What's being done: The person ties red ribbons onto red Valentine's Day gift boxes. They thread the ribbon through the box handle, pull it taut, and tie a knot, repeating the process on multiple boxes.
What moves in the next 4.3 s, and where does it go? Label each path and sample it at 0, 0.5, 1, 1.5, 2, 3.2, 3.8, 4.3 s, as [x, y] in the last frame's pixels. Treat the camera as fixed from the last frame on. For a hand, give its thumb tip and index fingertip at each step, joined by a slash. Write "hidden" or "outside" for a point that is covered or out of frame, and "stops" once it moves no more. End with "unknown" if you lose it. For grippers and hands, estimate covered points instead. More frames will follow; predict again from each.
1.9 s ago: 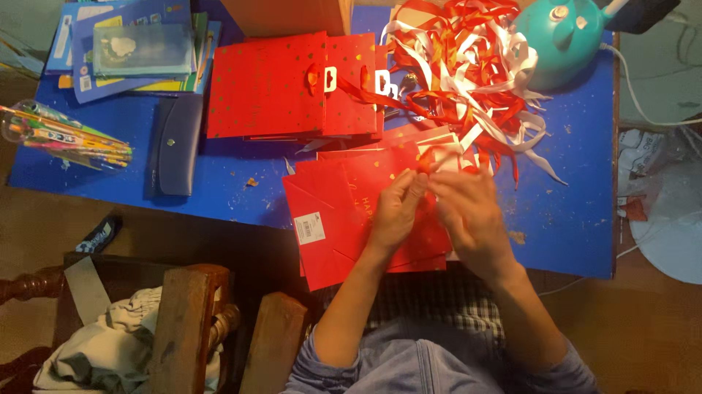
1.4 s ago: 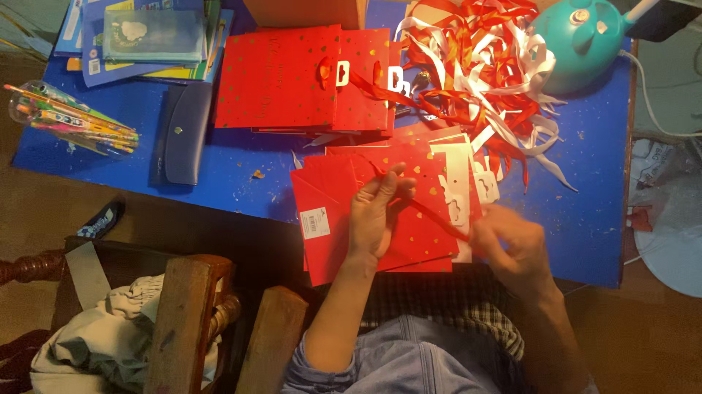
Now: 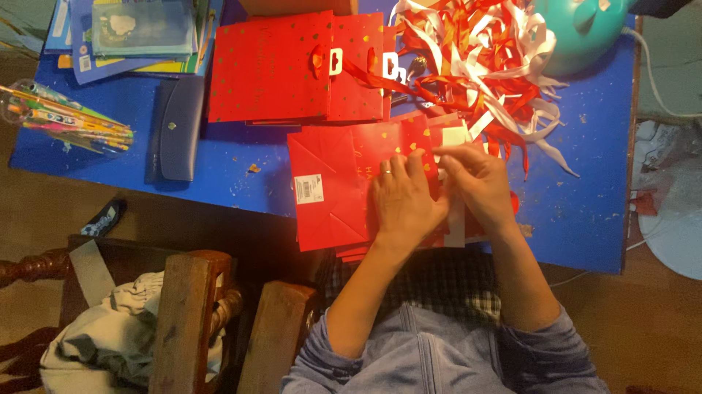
red gift bag with gold hearts: [362, 186] [361, 188] [365, 187] [367, 183] [368, 181] [375, 183] stops
red ribbon: [510, 202] [513, 206] [521, 205] [517, 199] [420, 184] [403, 173] [396, 177] [409, 195]
left hand: [444, 182]/[415, 150] [409, 182]/[410, 178] [416, 184]/[420, 179] [412, 178]/[411, 180] [400, 172]/[393, 152] [419, 175]/[421, 172] [357, 159]/[368, 154] [375, 184]/[385, 180]
right hand: [447, 159]/[437, 152] [426, 191]/[426, 185] [434, 198]/[438, 191] [435, 192]/[436, 184] [443, 181]/[438, 183] [446, 192]/[452, 183] stops

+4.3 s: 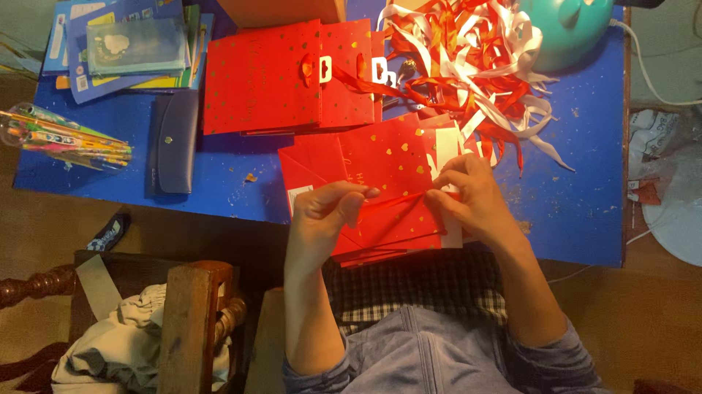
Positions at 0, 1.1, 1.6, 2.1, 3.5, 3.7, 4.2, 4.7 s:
red ribbon: [389, 204] [399, 215] [392, 215] [400, 213] [416, 197] [419, 194] [420, 185] [442, 152]
left hand: [355, 195]/[365, 190] [403, 163]/[398, 166] [415, 162]/[404, 161] [410, 161]/[408, 159] [433, 187]/[419, 165] [431, 188]/[419, 166] [430, 186]/[418, 164] [420, 184]/[410, 153]
right hand: [433, 197]/[437, 187] [434, 197]/[432, 177] [438, 199]/[427, 185] [423, 166]/[424, 157] [433, 173]/[436, 158] [442, 164]/[448, 156] [446, 165]/[448, 159] [501, 152]/[494, 136]

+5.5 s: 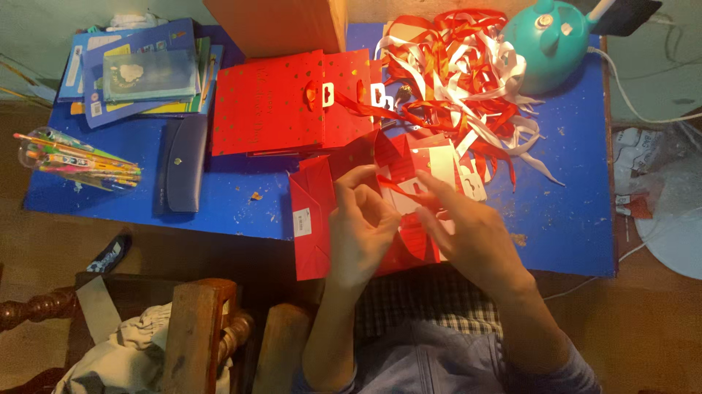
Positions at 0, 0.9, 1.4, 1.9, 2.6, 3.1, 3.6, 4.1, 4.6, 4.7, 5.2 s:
red gift bag with gold hearts: [360, 213] [376, 212] [385, 218] [384, 210] [391, 204] [381, 196] [376, 197] [375, 202] [372, 201] stops
red ribbon: [401, 192] [418, 227] [428, 217] [436, 202] [455, 178] hidden hidden hidden hidden hidden hidden
red ribbon: hidden hidden hidden hidden hidden [443, 104] [454, 106] [484, 112] [469, 163] [474, 160] [476, 174]
left hand: [398, 208]/[370, 168] [399, 204]/[378, 172] [418, 214]/[404, 177] [413, 198]/[401, 165] [416, 244]/[401, 239] [452, 209]/[434, 188] [447, 211]/[430, 201] [440, 210]/[427, 204] [427, 216]/[423, 203] [431, 220]/[419, 200] [431, 228]/[418, 198]
right hand: [423, 215]/[423, 177] [429, 229]/[410, 215] [433, 234]/[427, 227] [469, 201]/[458, 174] [447, 216]/[452, 202] [443, 185]/[433, 195] [466, 100]/[468, 95] [509, 98]/[508, 77] [452, 200]/[449, 185] [451, 208]/[455, 185] [443, 221]/[438, 212]

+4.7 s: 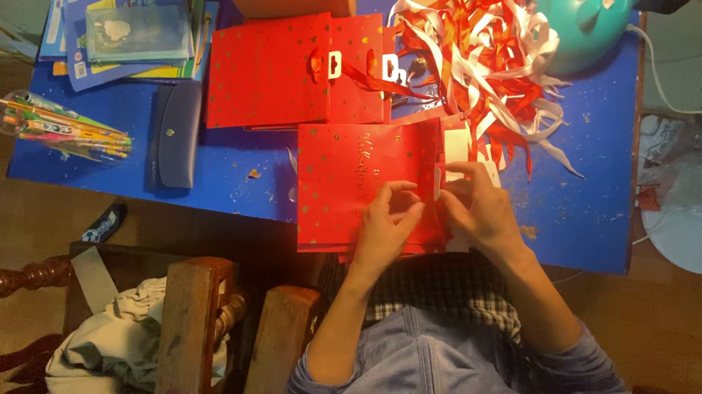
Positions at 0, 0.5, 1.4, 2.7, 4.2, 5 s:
red ribbon: [468, 151] [470, 165] [472, 172] [419, 208] [365, 216] [388, 210]
left hand: [423, 208]/[412, 186] [422, 215]/[411, 184] [434, 223]/[427, 200] [397, 193]/[400, 188] [265, 209]/[285, 184] [429, 171]/[429, 170]
right hand: [444, 196]/[449, 173] [435, 209]/[430, 199] [440, 215]/[444, 208] [449, 218]/[453, 212] [446, 202]/[454, 186] [446, 206]/[454, 185]

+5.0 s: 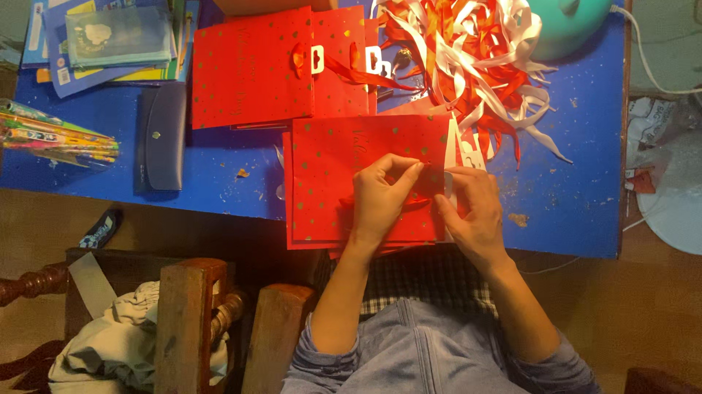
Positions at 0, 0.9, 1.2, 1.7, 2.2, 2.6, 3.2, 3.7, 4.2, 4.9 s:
red gift bag with gold hearts: [367, 178] [371, 182] [372, 189] [367, 193] [367, 198] [364, 199] [366, 203] stops
red ribbon: [378, 206] [393, 211] [400, 220] [397, 223] [393, 229] [393, 227] [394, 195] [406, 197] [432, 187] [464, 178]
left hand: [418, 164]/[419, 163] [419, 171]/[410, 174] [421, 178]/[414, 178] [422, 178]/[413, 175] [430, 185]/[416, 185] [419, 188]/[411, 188] [375, 193]/[389, 176] [411, 178]/[412, 171] [446, 208]/[422, 172] [433, 198]/[427, 173]
right hand: [437, 198]/[444, 177] [445, 207]/[444, 184] [450, 213]/[450, 193] [449, 216]/[444, 197] [455, 179]/[451, 155] [441, 192]/[436, 180] [436, 200]/[431, 183] [450, 191]/[442, 180] [451, 190]/[451, 168] [523, 161]/[510, 158]

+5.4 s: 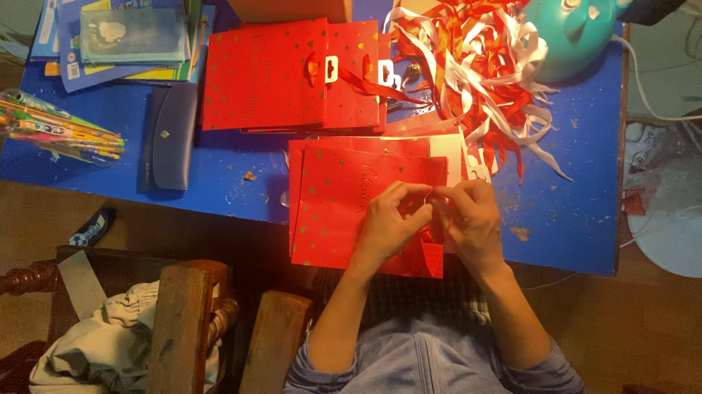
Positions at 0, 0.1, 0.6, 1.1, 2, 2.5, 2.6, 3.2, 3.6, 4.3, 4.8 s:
red gift bag with gold hearts: [371, 211] [371, 212] [369, 207] [362, 216] [360, 204] [354, 198] [352, 197] [308, 68] [302, 67] stops
red ribbon: [435, 199] [435, 198] [448, 188] [414, 198] [401, 190] [386, 126] [384, 116] [372, 63] [352, 59] stops
left hand: [430, 207]/[427, 189] [429, 206]/[428, 188] [428, 202]/[426, 183] [414, 205]/[415, 177] [392, 195]/[393, 178] [419, 176]/[400, 146] [421, 180]/[396, 144] [373, 162]/[374, 151] [432, 194]/[417, 169] [437, 199]/[414, 173] [428, 187]/[414, 175]
right hand: [438, 205]/[439, 191] [446, 200]/[447, 191] [485, 183]/[482, 175] [441, 203]/[413, 189] [463, 217]/[472, 166] [429, 216]/[424, 181] [430, 217]/[427, 183] [392, 107]/[392, 82] [446, 126]/[452, 101] [465, 139]/[466, 129] [493, 121]/[499, 118]

